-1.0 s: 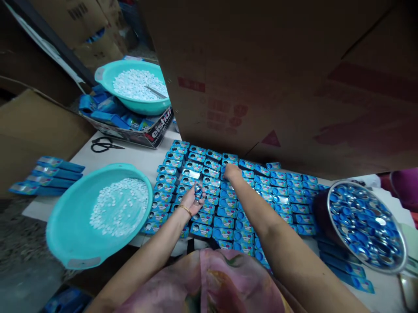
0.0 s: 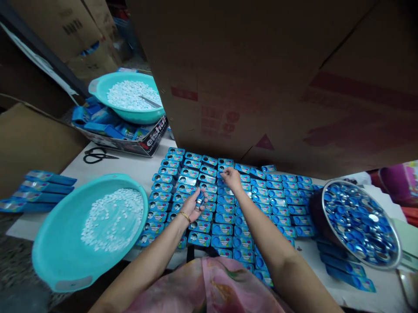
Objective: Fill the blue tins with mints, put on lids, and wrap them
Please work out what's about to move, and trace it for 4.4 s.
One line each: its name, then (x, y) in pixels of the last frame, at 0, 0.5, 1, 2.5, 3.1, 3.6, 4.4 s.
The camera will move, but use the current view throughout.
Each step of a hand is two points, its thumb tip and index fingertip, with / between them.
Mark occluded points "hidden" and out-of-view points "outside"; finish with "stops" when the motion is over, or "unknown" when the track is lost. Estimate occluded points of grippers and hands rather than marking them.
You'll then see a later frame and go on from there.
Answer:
handful of blue round lids: (200, 199) (195, 197) (201, 195) (186, 198) (185, 200) (178, 206) (188, 212)
left hand: (200, 189)/(204, 190) (195, 186)/(200, 187) (200, 186)/(204, 189) (183, 187)/(190, 187) (192, 195)/(195, 198) (181, 199)/(187, 195) (185, 196)/(191, 199)
right hand: (220, 173)/(221, 173) (221, 168)/(224, 164) (206, 184)/(205, 183) (206, 159)/(208, 155) (186, 190)/(184, 189) (204, 169)/(206, 165) (193, 199)/(192, 199)

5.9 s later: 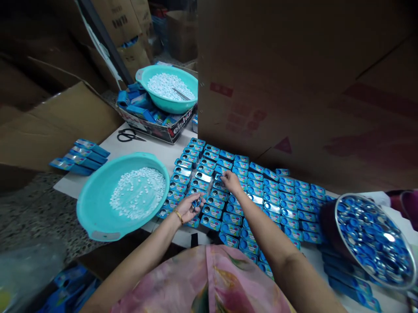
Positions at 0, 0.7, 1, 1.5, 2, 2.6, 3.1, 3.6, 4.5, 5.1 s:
handful of blue round lids: (196, 205) (194, 204) (200, 215) (187, 213) (191, 209) (190, 211) (189, 209) (188, 215) hidden hidden
left hand: (200, 195)/(203, 194) (199, 192)/(200, 194) (204, 201)/(209, 204) (186, 212)/(192, 203) (194, 201)/(198, 199) (193, 211)/(196, 202) (196, 208)/(195, 207) (189, 206)/(193, 203) (180, 204)/(185, 203) (152, 209)/(161, 206)
right hand: (220, 177)/(220, 177) (212, 184)/(211, 176) (210, 203)/(206, 197) (219, 183)/(220, 179) (205, 193)/(204, 186) (217, 192)/(217, 187) (205, 199)/(206, 194) (213, 199)/(215, 193) (210, 208)/(209, 204) (232, 209)/(233, 202)

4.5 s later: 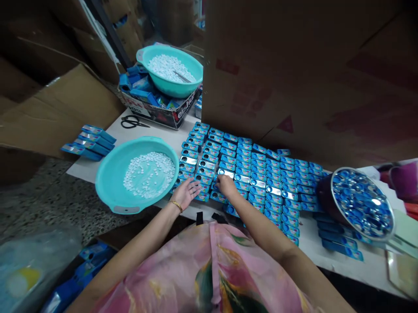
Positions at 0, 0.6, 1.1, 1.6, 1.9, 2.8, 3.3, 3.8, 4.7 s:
handful of blue round lids: hidden hidden hidden (353, 194) (374, 198) (218, 211) (183, 207) (186, 204) (171, 205)
left hand: (191, 179)/(195, 179) (164, 187)/(171, 184) (194, 195)/(197, 191) (223, 202)/(224, 199) (265, 208)/(268, 207) (219, 200)/(220, 204) (187, 197)/(191, 199) (189, 194)/(194, 196) (173, 200)/(179, 197)
right hand: (217, 184)/(216, 181) (238, 182)/(238, 178) (342, 184)/(356, 179) (351, 191)/(350, 189) (369, 192)/(363, 189) (243, 201)/(243, 202) (216, 195)/(218, 192) unknown

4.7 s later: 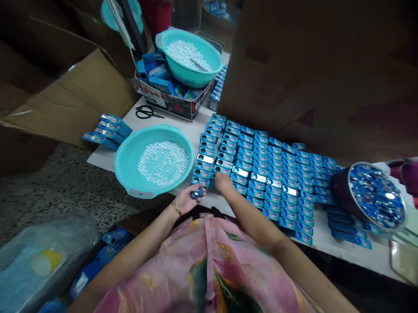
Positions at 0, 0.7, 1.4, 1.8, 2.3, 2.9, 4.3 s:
right hand: (216, 184)/(216, 176) (205, 190)/(205, 188) (208, 191)/(207, 187) (207, 189)/(203, 187) (214, 178)/(210, 177) (208, 181)/(208, 173) (205, 184)/(201, 176)

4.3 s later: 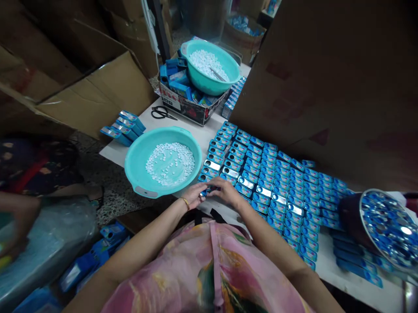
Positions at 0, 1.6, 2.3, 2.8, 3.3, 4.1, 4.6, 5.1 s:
handful of blue round lids: (204, 193) (208, 186) (215, 183) (217, 182) (209, 181) (211, 180) (213, 172) hidden
left hand: (208, 187)/(209, 185) (208, 178)/(212, 176) (218, 177)/(217, 176) (219, 174)/(218, 174) (213, 175)/(211, 175) (215, 172)/(214, 172) (207, 160)/(215, 162) (205, 162)/(207, 161)
right hand: (211, 191)/(208, 182) (223, 170)/(223, 163) (221, 185)/(217, 184) (226, 176)/(224, 175) (228, 162)/(231, 156) (232, 156)/(233, 152) (217, 171)/(214, 170) (234, 149)/(234, 147)

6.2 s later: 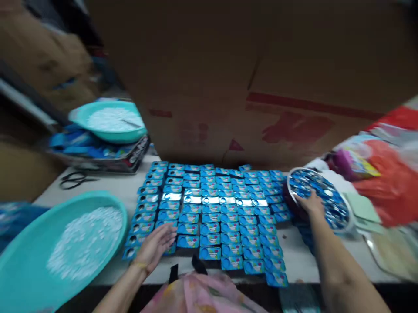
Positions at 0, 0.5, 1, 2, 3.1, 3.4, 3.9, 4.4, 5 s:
handful of blue round lids: hidden hidden (192, 232) (115, 250) (115, 233) (124, 227) (117, 227) (125, 217) (120, 218)
left hand: (170, 229)/(171, 224) (182, 233)/(186, 232) (183, 227)/(195, 228) (119, 236)/(127, 235) (114, 223)/(116, 221) (122, 218)/(123, 218) (118, 215)/(122, 215) (126, 205)/(128, 207) (122, 206)/(126, 206)

